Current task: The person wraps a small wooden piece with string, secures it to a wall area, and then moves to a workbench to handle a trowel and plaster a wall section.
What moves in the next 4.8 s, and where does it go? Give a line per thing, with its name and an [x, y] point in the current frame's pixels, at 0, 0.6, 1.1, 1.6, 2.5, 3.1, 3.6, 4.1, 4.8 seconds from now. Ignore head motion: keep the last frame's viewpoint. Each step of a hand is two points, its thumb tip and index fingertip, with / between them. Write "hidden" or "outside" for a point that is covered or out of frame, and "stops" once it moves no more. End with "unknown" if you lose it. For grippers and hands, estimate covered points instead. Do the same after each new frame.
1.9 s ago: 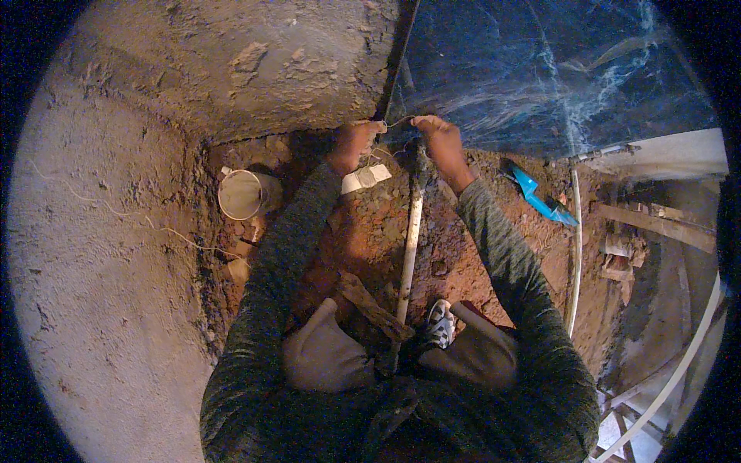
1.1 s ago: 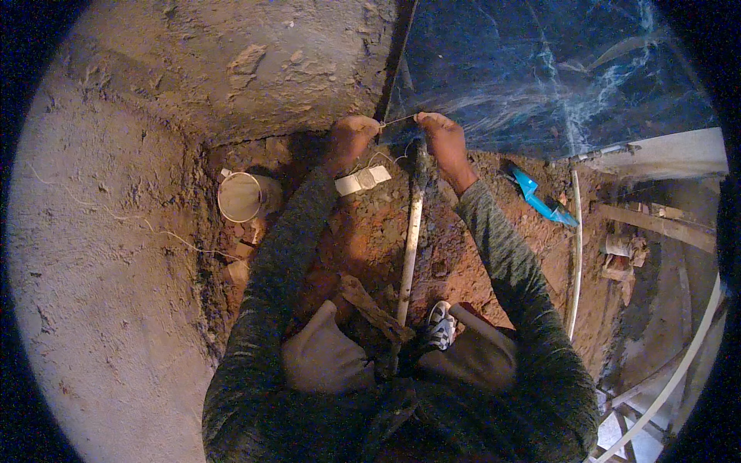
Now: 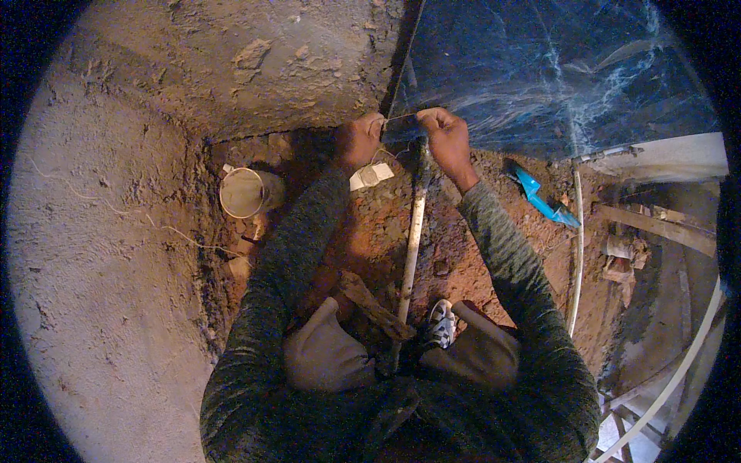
small wooden piece wound with string: [369, 176] [369, 176] [369, 176] [369, 176] [369, 176] [369, 176] [369, 176] [369, 176] [385, 174]
thin white string: [401, 117] [394, 119] [404, 119] [402, 117] [405, 118] [403, 119] [411, 124] [408, 117] [413, 151]
left hand: [382, 122]/[383, 120] [376, 118]/[376, 114] [382, 122]/[381, 121] [378, 123]/[383, 120] [385, 124]/[390, 123] [380, 123]/[383, 122] [384, 125]/[383, 128] [377, 130]/[376, 123] [390, 188]/[382, 158]
right hand: [425, 115]/[420, 118] [416, 121]/[412, 124] [427, 116]/[424, 120] [426, 115]/[420, 119] [431, 119]/[426, 122] [429, 118]/[425, 121] [441, 124]/[438, 127] [436, 113]/[436, 122] [430, 123]/[422, 142]

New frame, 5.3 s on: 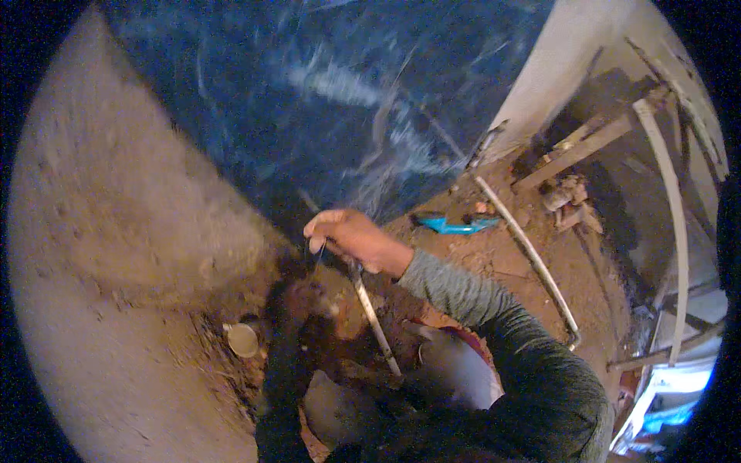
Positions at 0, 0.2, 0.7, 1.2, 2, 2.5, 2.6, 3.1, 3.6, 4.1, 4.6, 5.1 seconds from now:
small wooden piece wound with string: [324, 307] [325, 352] [231, 244] [226, 207] outside outside outside hidden hidden hidden hidden hidden
left hand: [331, 306]/[324, 297] [319, 321]/[313, 315] [207, 277]/[205, 272] [154, 383]/[139, 286] [172, 96]/[207, 45] [222, 103]/[233, 96] [225, 102]/[230, 94] unknown
right hand: [317, 230]/[312, 235] [321, 210]/[317, 222] [249, 201]/[256, 202] [246, 189]/[242, 205] unknown

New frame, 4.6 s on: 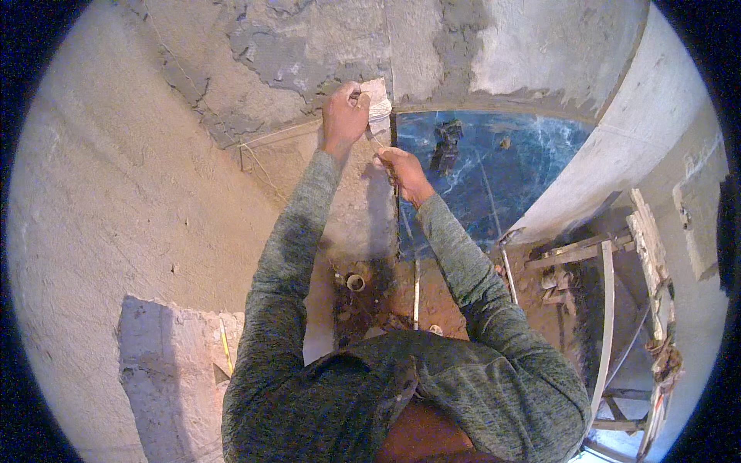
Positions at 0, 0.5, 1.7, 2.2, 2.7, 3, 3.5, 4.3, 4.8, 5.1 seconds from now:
small wooden piece wound with string: [376, 108] [383, 42] outside [205, 148] [198, 350] [212, 370] [214, 372] [216, 370] hidden hidden
thin white string: [372, 139] [395, 96] [309, 2] [267, 103] [311, 237] [272, 165] [321, 203] [317, 248] stops
left hand: [366, 96]/[361, 97] [356, 32]/[348, 35] [205, 23]/[208, 25] [164, 203]/[164, 193] [195, 380]/[196, 376] [213, 389]/[216, 392] [211, 395]/[218, 396] [212, 397]/[206, 408] [218, 371]/[215, 373] [220, 366]/[216, 369]
right hand: [380, 152]/[377, 154] [411, 113]/[420, 107] [399, 2]/[407, 11] [423, 5]/[425, 7] outside [395, 4]/[406, 1] [368, 46]/[375, 39] [389, 47]/[396, 40] [365, 85]/[372, 74] [380, 94]/[385, 76]

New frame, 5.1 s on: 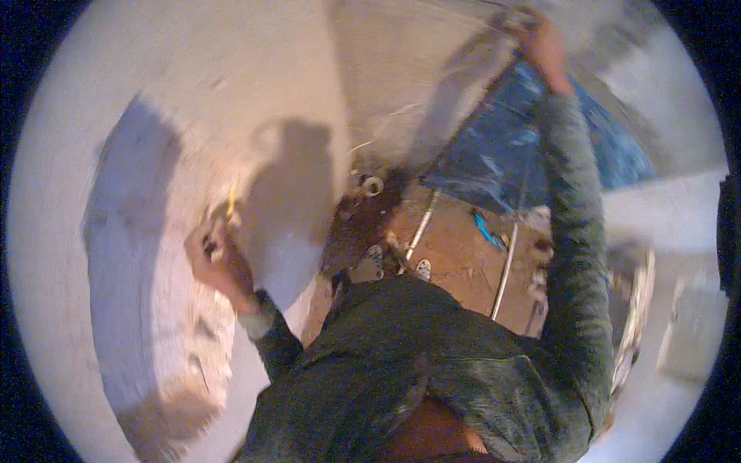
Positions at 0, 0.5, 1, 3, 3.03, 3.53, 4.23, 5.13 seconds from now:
plaid cloth: [601, 420] [601, 420] [601, 420] [612, 417] [611, 417] [624, 425] [647, 406] [647, 406]
left hand: [220, 220]/[215, 223] [360, 202]/[357, 191] [504, 253]/[507, 247] [618, 375]/[629, 364] [616, 374]/[628, 363] [621, 367]/[632, 353] [629, 335]/[637, 322] [644, 333]/[646, 326]
right hand: [512, 26]/[523, 15] [532, 158]/[544, 148] [554, 298]/[556, 297] [605, 416]/[605, 427] [604, 415]/[604, 425] [618, 443]/[619, 439] [632, 379]/[630, 381] [637, 373]/[631, 378]

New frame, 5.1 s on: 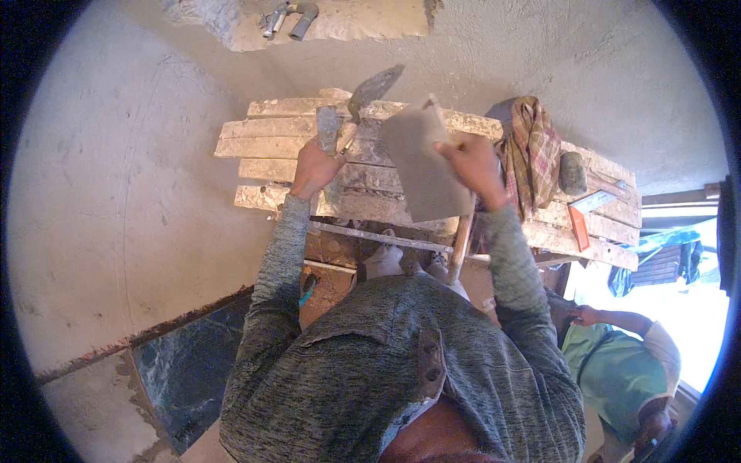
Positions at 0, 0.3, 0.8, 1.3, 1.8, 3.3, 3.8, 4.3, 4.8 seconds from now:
gray tile piece: [425, 162] [532, 226] [520, 288] [513, 283] hidden hidden hidden hidden hidden
trowel and scraper: [351, 116] [348, 103] [333, 71] [341, 45] [350, 49] [342, 13] [341, 14] [353, 18] [353, 18]
cigarette: hidden hidden hidden [344, 61] [363, 71] [498, 115] [536, 174] [533, 221] [584, 262]
left hand: [346, 155]/[335, 144] [334, 145]/[327, 132] [317, 110]/[311, 108] [317, 84]/[316, 84] [350, 89]/[351, 83] [385, 2]/[387, 4] [379, 25]/[373, 4] [367, 18]/[362, 18] [407, 107]/[395, 98]
right hand: [442, 149]/[455, 156] [564, 226]/[558, 235] [538, 306]/[531, 301] [493, 271]/[494, 268] [550, 230]/[551, 227] [494, 127]/[490, 125] [533, 175]/[527, 181] [523, 215]/[519, 224] [584, 260]/[581, 259]

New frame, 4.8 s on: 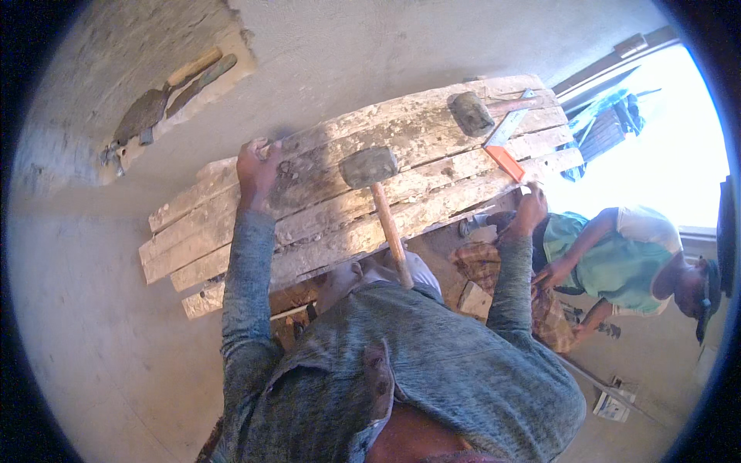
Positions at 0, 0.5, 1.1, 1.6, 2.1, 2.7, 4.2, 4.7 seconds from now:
cigarette: [527, 189] [491, 126] [442, 63] [426, 59] [425, 60] [419, 60] [427, 65] [430, 63]
wooden plank workbench: [365, 185] [365, 185] [347, 183] [324, 171] [310, 178] [304, 186] [314, 190] [331, 191]
left hand: [276, 145]/[262, 141] [292, 231]/[285, 230] [312, 259]/[321, 241] [297, 249]/[298, 219] [299, 255]/[301, 227] [305, 249]/[303, 225] [303, 256]/[307, 228] [311, 261]/[312, 229]
right hand: [526, 187]/[523, 186] [544, 164]/[542, 164] [440, 72]/[441, 67] [429, 72]/[424, 71] [427, 71]/[426, 69] [421, 71]/[421, 70] [430, 76]/[435, 74] [437, 77]/[438, 75]

